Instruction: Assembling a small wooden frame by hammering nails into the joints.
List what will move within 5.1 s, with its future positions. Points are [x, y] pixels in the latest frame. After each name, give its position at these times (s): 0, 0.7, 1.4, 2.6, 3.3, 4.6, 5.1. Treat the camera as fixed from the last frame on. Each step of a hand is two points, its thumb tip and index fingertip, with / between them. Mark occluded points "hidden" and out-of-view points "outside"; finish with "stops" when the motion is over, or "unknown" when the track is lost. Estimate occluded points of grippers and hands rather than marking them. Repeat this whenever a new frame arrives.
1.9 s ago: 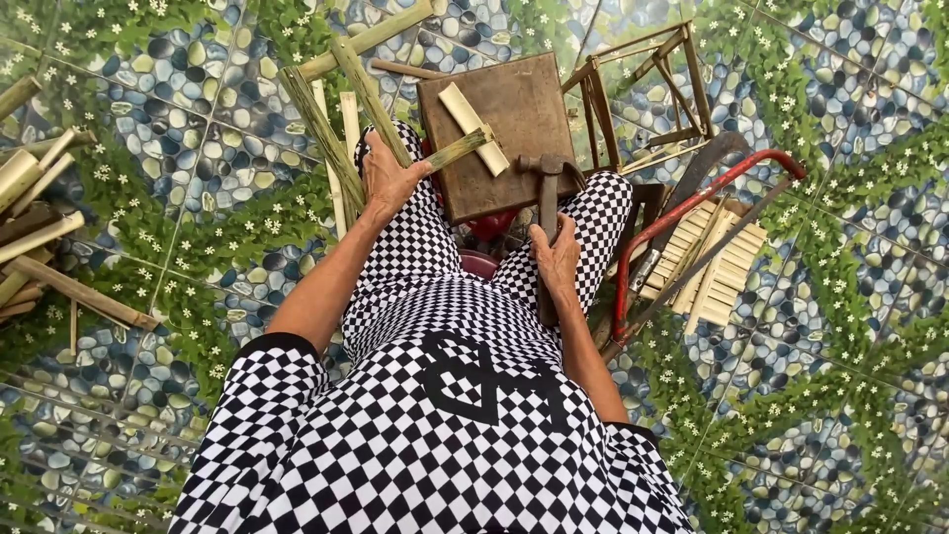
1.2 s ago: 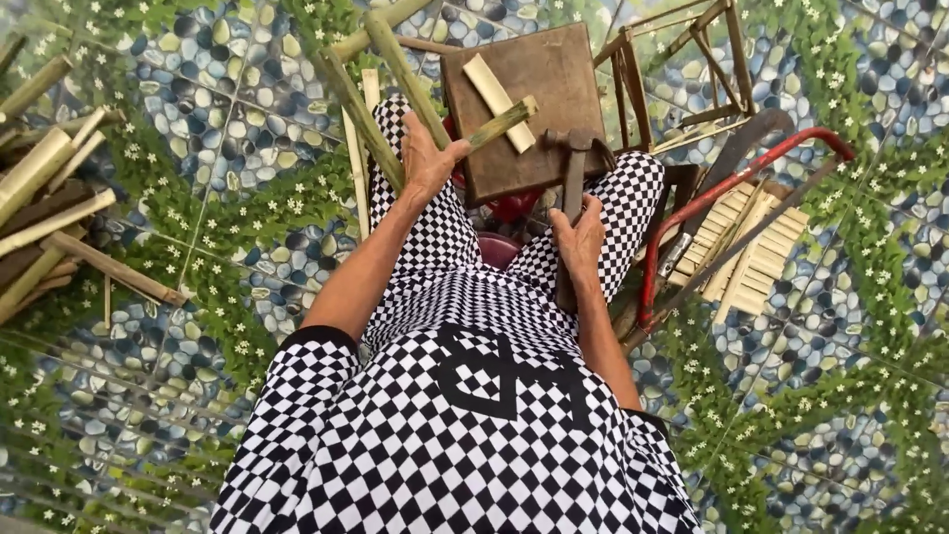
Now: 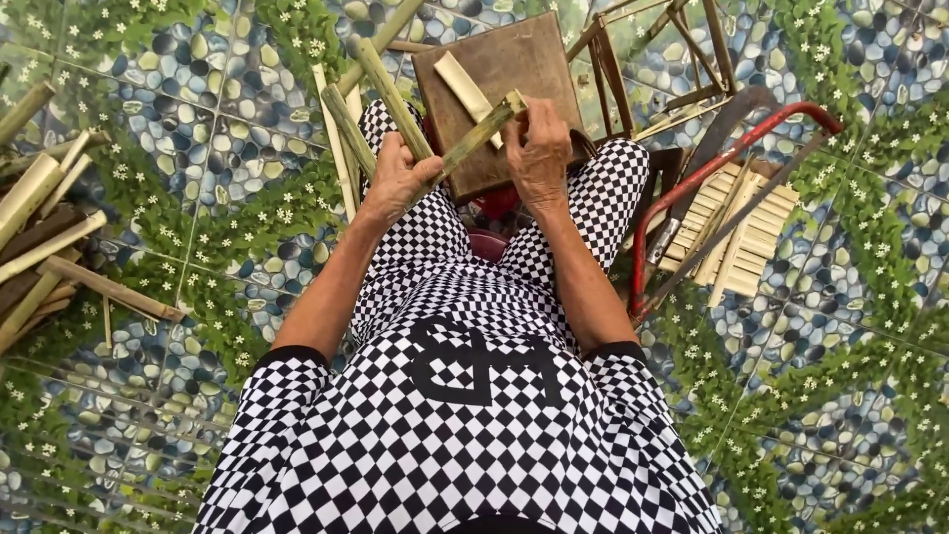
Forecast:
green bamboo frame: [393, 101] [374, 79] [376, 76] stops
claw hammer: [558, 194] [557, 196] [557, 196] [560, 193] [538, 151] [552, 142] [556, 143]
left hand: [446, 161]/[413, 151] [435, 141]/[394, 122] [423, 135]/[393, 122] [425, 130]/[389, 114] stops
right hand: [515, 112]/[517, 111] [483, 155]/[501, 141] [472, 125]/[495, 104] [545, 196]/[552, 194] [536, 153]/[541, 121] [558, 145]/[557, 116] [557, 139]/[557, 124]

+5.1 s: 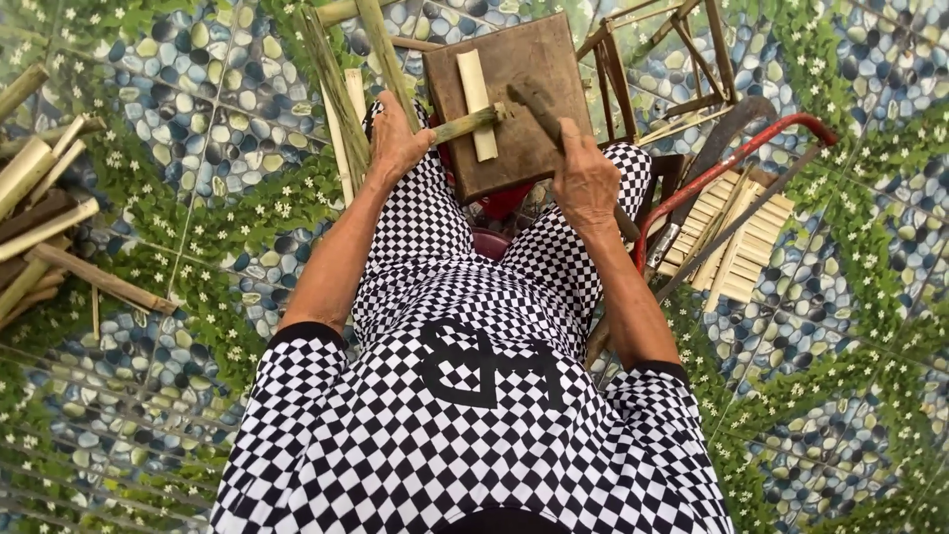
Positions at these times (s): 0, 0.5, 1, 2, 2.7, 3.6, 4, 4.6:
green bamboo frame: [385, 62] [386, 62] [380, 68] [385, 68] [391, 70] [364, 47] [350, 42] [380, 30]
claw hammer: [564, 144] [563, 140] [564, 153] [550, 202] stops
left hand: [427, 130]/[400, 106] [428, 131]/[400, 111] [424, 137]/[395, 117] [379, 129]/[407, 108] [402, 122]/[411, 106] [419, 116]/[397, 95] [402, 99]/[368, 80] [403, 73]/[357, 47]
right hand: [565, 140]/[566, 124] [557, 146]/[571, 115] [550, 165]/[569, 128] [533, 208]/[541, 203] [541, 255]/[563, 219] [532, 238]/[558, 227] [534, 228]/[556, 232] [534, 217]/[551, 198]

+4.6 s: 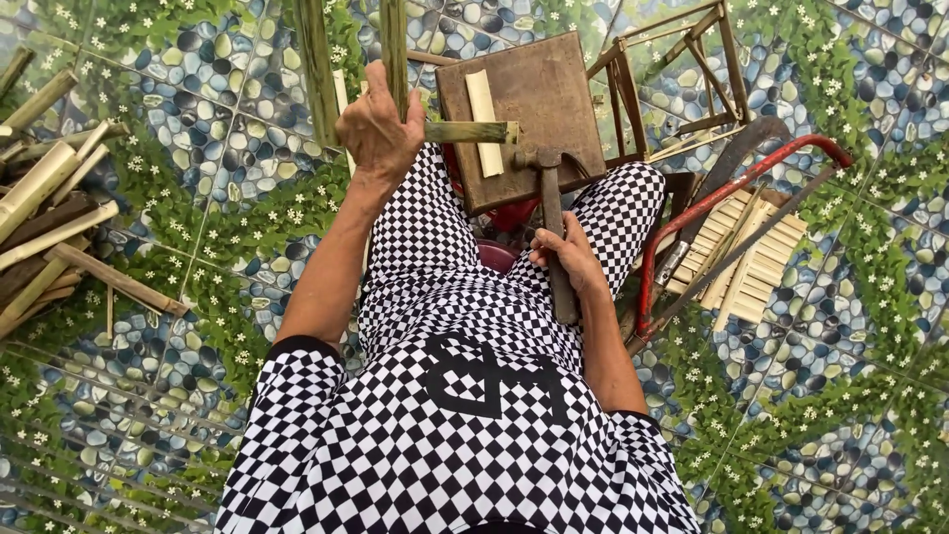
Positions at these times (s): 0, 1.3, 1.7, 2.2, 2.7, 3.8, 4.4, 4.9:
green bamboo frame: [391, 44] [407, 45] [462, 53] [523, 75] [529, 74] [501, 45] [511, 47] [506, 40]
claw hammer: [553, 220] [580, 165] [602, 130] [566, 93] [578, 77] [569, 166] [576, 149] [573, 147]
left hand: [413, 86]/[369, 60] [409, 87]/[393, 52] [454, 64]/[431, 63] [506, 92]/[503, 74] [502, 119]/[504, 109] [514, 46]/[503, 14] [527, 45]/[516, 13] [522, 38]/[518, 10]
right hand: [539, 230]/[557, 211] [574, 176]/[576, 146] [561, 137]/[576, 134] [544, 60]/[565, 57] [562, 38]/[588, 34] [572, 193]/[580, 172] [584, 178]/[592, 147] [574, 174]/[588, 143]

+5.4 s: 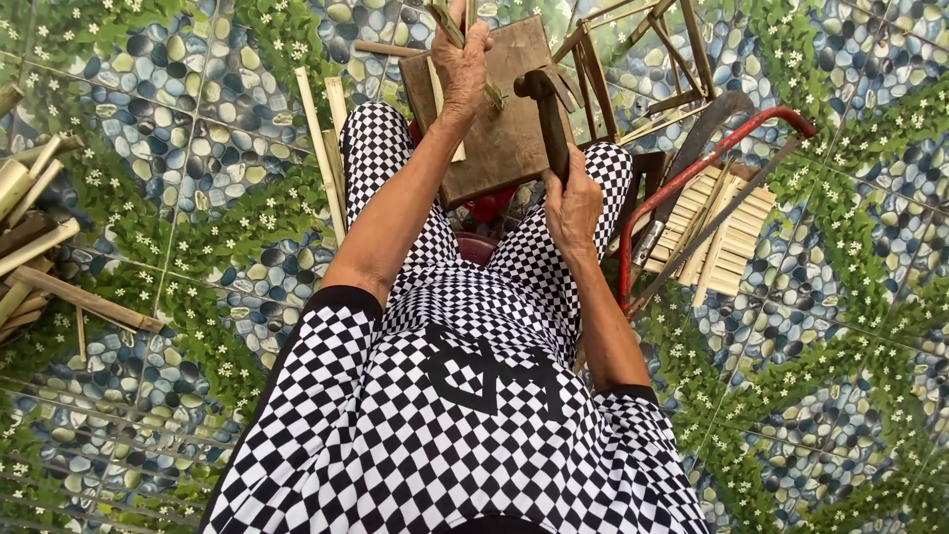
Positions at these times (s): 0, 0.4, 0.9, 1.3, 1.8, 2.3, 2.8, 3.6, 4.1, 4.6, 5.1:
green bamboo frame: [467, 24] [467, 19] [466, 14] [458, 16] outside outside outside [390, 13] [385, 27] [408, 43] [389, 56]
claw hammer: [555, 141] [576, 174] [578, 190] [581, 193] [595, 198] [597, 192] [571, 216] [570, 221] [536, 212] stops
left hand: [483, 22]/outside [482, 19]/outside [480, 20]/outside [472, 18]/outside [413, 7]/outside [393, 8]/outside [368, 9]/[377, 5] [364, 37]/[364, 39] [351, 47]/[362, 47] [374, 73]/[397, 59] [379, 109]/[365, 77]
right hand: [556, 169]/[567, 145] [563, 195]/[566, 190] [566, 207]/[575, 194] [570, 211]/[574, 201] [580, 221]/[579, 220] [579, 216]/[598, 193] [556, 236]/[558, 229] [552, 241]/[556, 238] [523, 227]/[530, 225] [564, 166]/[590, 124] [525, 144]/[534, 115]

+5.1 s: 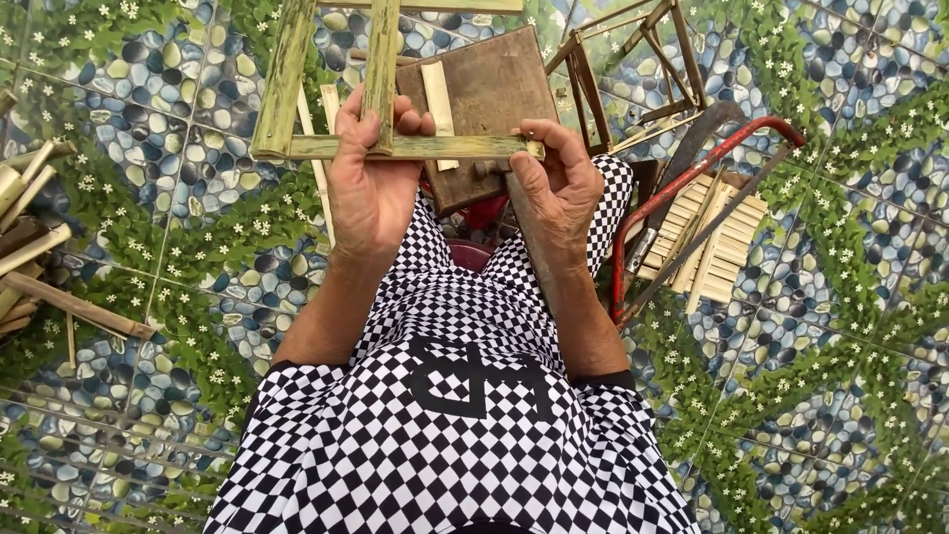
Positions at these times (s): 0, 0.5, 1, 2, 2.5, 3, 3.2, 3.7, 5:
green bamboo frame: [383, 67] [320, 64] [272, 100] [367, 170] [384, 144] [370, 140] [370, 136] [353, 123] [350, 128]
claw hammer: [525, 220] [525, 220] [525, 220] [525, 220] [525, 220] [525, 220] [525, 220] [526, 220] [498, 176]
left hand: [373, 118]/[360, 86] [345, 167]/[351, 130] [387, 267]/[382, 188] [451, 178]/[445, 160] [436, 224]/[425, 197] [374, 202]/[369, 166] [391, 206]/[374, 157] [370, 191]/[353, 140] [355, 197]/[349, 148]
right hand: [516, 154]/[526, 125] [499, 174]/[504, 137] [495, 187]/[495, 151] [543, 154]/[496, 159] [485, 151]/[480, 159] [458, 139]/[448, 144] [456, 147]/[453, 164] [516, 230]/[525, 227] [503, 197]/[506, 163]

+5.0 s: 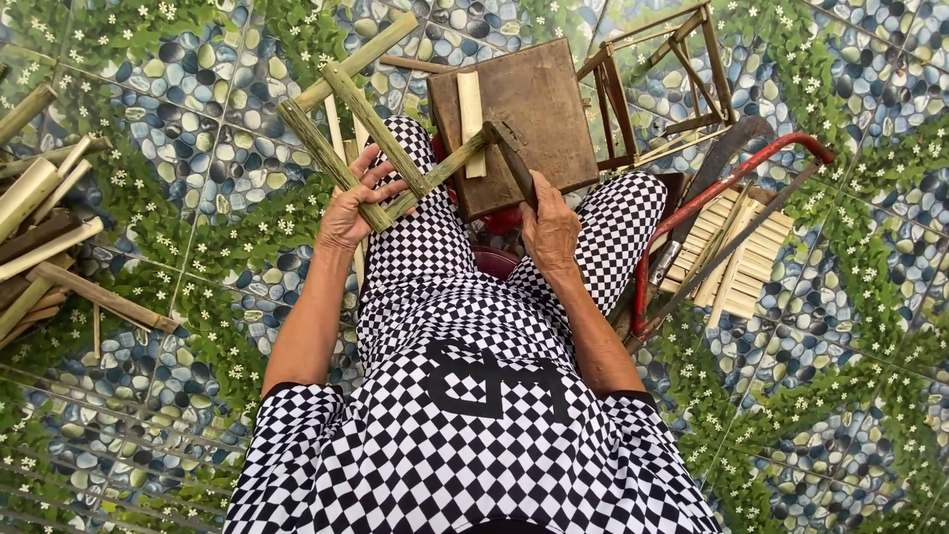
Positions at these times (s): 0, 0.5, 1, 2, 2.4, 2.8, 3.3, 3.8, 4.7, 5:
green bamboo frame: [377, 131] [361, 130] [375, 127] [375, 105] [379, 102] stops
claw hammer: [526, 184] [526, 180] [536, 181] [518, 160] [530, 165] [532, 171] [526, 171] [531, 176] [533, 170] [539, 164]
left hand: [378, 198]/[375, 150] [371, 199]/[362, 149] [379, 196]/[376, 145] [359, 171]/[370, 128] [362, 166]/[374, 123] [363, 164]/[376, 121] stops
right hand: [525, 204]/[530, 171] [522, 205]/[531, 174] [532, 205]/[541, 175] [526, 181]/[526, 146] [532, 182]/[536, 146] [532, 190]/[537, 154] [526, 187]/[528, 154] [533, 192]/[535, 156] [536, 187]/[541, 152] [545, 181]/[549, 144]

